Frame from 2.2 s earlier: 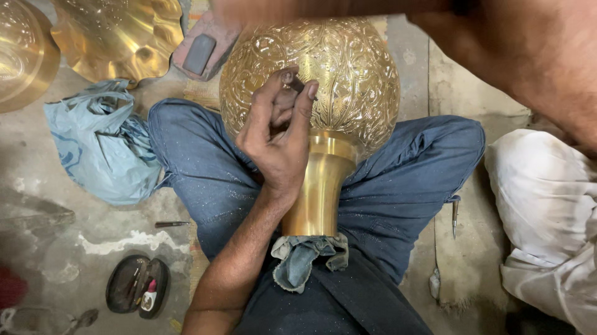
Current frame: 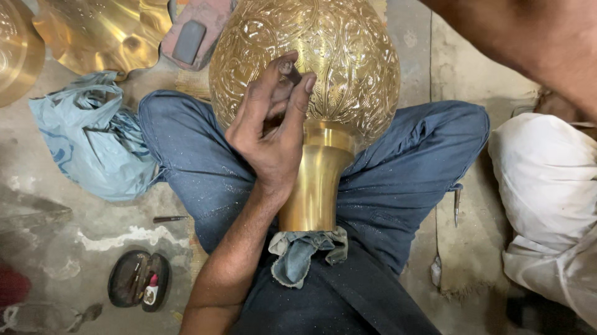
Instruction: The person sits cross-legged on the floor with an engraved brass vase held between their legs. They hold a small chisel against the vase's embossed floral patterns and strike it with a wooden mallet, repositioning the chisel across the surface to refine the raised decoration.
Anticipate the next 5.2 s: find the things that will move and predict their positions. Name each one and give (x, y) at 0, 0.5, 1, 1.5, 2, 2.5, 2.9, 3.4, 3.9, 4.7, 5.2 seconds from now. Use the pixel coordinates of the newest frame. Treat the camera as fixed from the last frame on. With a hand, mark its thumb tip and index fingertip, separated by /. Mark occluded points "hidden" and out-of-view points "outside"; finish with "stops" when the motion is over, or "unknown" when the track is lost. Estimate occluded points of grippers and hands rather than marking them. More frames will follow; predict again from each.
small metal chisel: (293, 76) (292, 75) hidden hidden hidden (326, 80) (322, 82) (308, 84) hidden hidden (321, 80)
wooden mallet: hidden hidden hidden (388, 20) (382, 40) (389, 82) (428, 72) (444, 73) (444, 71) (444, 71) (436, 73)
left hand: (305, 84)/(284, 60) (304, 82)/(283, 56) (301, 86)/(278, 58) (304, 85)/(288, 59) (294, 96)/(287, 83) (320, 97)/(320, 66) (322, 96)/(323, 66) (324, 97)/(318, 63) (327, 96)/(323, 61) stops

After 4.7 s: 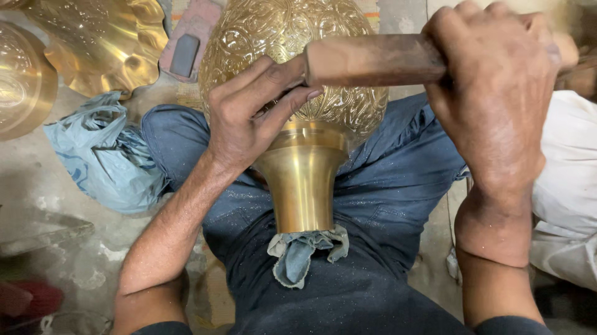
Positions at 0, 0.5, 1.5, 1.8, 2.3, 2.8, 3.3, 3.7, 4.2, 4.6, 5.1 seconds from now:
small metal chisel: hidden (305, 81) (316, 78) (320, 77) (318, 68) (328, 87) (332, 83) (333, 81) (335, 79) (337, 78) (339, 76)
wooden mallet: (429, 59) (422, 61) (405, 72) (423, 55) (389, 77) (414, 77) (502, 94) (405, 92) (459, 90) (425, 89) (404, 96)
left hand: (313, 94)/(306, 59) (312, 94)/(306, 60) (309, 93)/(309, 65) (310, 94)/(312, 60) (316, 87)/(321, 58) (317, 102)/(329, 72) (320, 102)/(333, 69) (320, 100)/(330, 68) (322, 98)/(334, 64) (324, 97)/(336, 63) (327, 97)/(338, 63)
right hand: (444, 71)/(443, 48) (432, 78)/(438, 56) (417, 89)/(431, 63) (410, 91)/(430, 55) (398, 103)/(417, 84) (417, 98)/(439, 79) (431, 82)/(447, 77) (423, 90)/(453, 76) (423, 96)/(437, 93) (425, 91)/(444, 89) (424, 95)/(440, 94)

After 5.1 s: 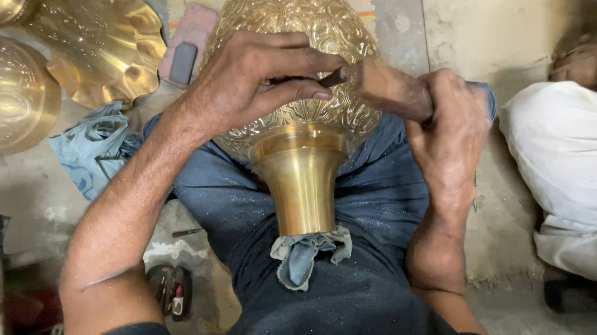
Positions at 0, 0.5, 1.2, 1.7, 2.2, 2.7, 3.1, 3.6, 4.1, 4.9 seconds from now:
small metal chisel: (334, 78) (334, 78) (337, 78) (334, 80) (339, 76) (338, 74) (339, 72) (309, 49) (324, 63) (326, 66)
wooden mallet: (401, 94) (487, 98) (426, 96) (398, 96) (494, 93) (507, 108) (499, 96) (384, 81) (409, 56) (403, 76)
left hand: (324, 99)/(333, 65) (323, 98)/(336, 64) (326, 95)/(340, 62) (328, 95)/(343, 64) (327, 93)/(343, 60) (327, 93)/(339, 61) (324, 91)/(339, 58) (307, 67)/(308, 47) (317, 86)/(333, 49) (318, 84)/(330, 46)
right hand: (422, 93)/(437, 91) (421, 99)/(449, 87) (413, 93)/(427, 87) (424, 90)/(440, 88) (432, 91)/(467, 78) (432, 96)/(456, 90) (428, 93)/(454, 94) (392, 118)/(412, 95) (415, 83)/(431, 56) (413, 81)/(432, 71)

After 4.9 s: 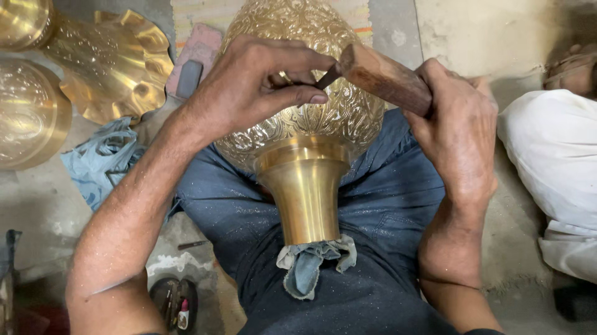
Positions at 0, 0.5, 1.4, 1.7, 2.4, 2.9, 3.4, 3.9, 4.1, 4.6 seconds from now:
small metal chisel: (328, 78) (330, 73) (331, 67) (333, 70) (330, 70) (331, 66) (330, 63) (331, 58) (326, 70) (327, 83)
wooden mallet: (401, 87) (491, 57) (472, 65) (464, 69) (471, 61) (459, 57) (449, 56) (466, 34) (398, 72) (400, 81)
left hand: (321, 95)/(331, 60) (325, 96)/(336, 59) (324, 92)/(333, 53) (323, 94)/(332, 57) (324, 93)/(333, 55) (325, 88)/(334, 54) (325, 87)/(331, 50) (323, 84)/(330, 46) (323, 90)/(332, 52) (318, 107)/(327, 73)
right hand: (411, 90)/(428, 81) (431, 76)/(452, 73) (423, 84)/(445, 77) (413, 86)/(431, 74) (416, 78)/(435, 70) (413, 86)/(433, 72) (412, 82)/(435, 58) (422, 45)/(445, 41) (410, 69)/(429, 62) (414, 91)/(421, 65)

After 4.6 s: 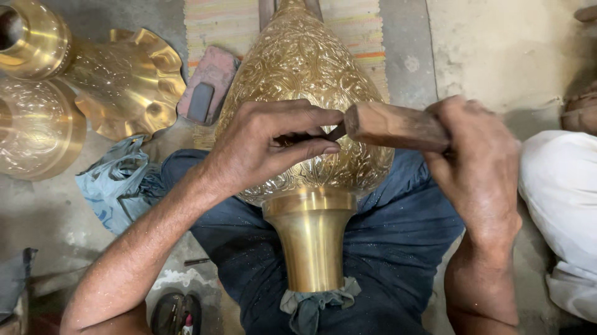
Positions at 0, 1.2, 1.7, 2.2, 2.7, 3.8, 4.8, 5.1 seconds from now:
small metal chisel: (337, 132) (333, 127) (328, 124) (327, 132) (331, 128) (334, 128) stops
wooden mallet: (410, 129) (414, 117) (478, 83) (401, 125) (400, 119) (488, 85) (472, 81) (406, 128)
left hand: (326, 155)/(337, 123) (322, 148)/(328, 119) (319, 146)/(324, 114) (321, 150)/(327, 124) (323, 147)/(329, 116) (323, 148)/(331, 118) stops
right hand: (424, 140)/(433, 118) (413, 126)/(423, 118) (425, 110)/(444, 100) (425, 131)/(428, 112) (413, 121)/(429, 111) (427, 112)/(445, 103) (425, 128)/(425, 110) (422, 135)/(437, 116)

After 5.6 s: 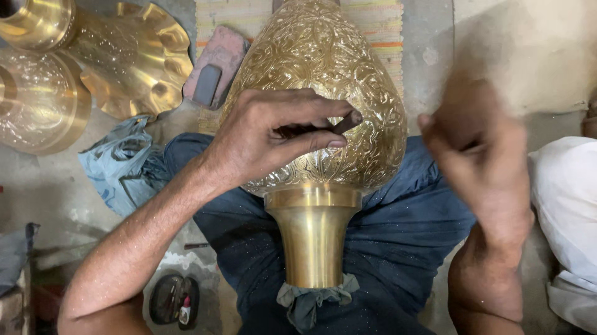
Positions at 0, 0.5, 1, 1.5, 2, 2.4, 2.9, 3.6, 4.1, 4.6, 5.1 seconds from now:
small metal chisel: (346, 123) (344, 122) (341, 123) (334, 127) (334, 126) (334, 120) (334, 123) (331, 126) (334, 122) (331, 128) (327, 117)
wooden mallet: (466, 102) (421, 121) (418, 121) (416, 118) (437, 108) (462, 94) (413, 110) (414, 113) (483, 78) (449, 92) (423, 120)
left hand: (333, 145)/(345, 112) (330, 143)/(342, 109) (330, 145)/(338, 111) (327, 145)/(336, 114) (324, 145)/(332, 115) (323, 143)/(329, 109) (325, 143)/(331, 110) (323, 143)/(327, 111) (324, 141)/(329, 108) (319, 147)/(324, 114) (320, 139)/(324, 108)
right hand: (428, 129)/(443, 112) (426, 125)/(448, 113) (435, 129)/(443, 114) (436, 128)/(444, 107) (430, 120)/(451, 105) (429, 107)/(457, 96) (424, 115)/(444, 96) (424, 117)/(446, 96) (432, 106)/(450, 91) (424, 118)/(446, 103) (418, 129)/(437, 108)

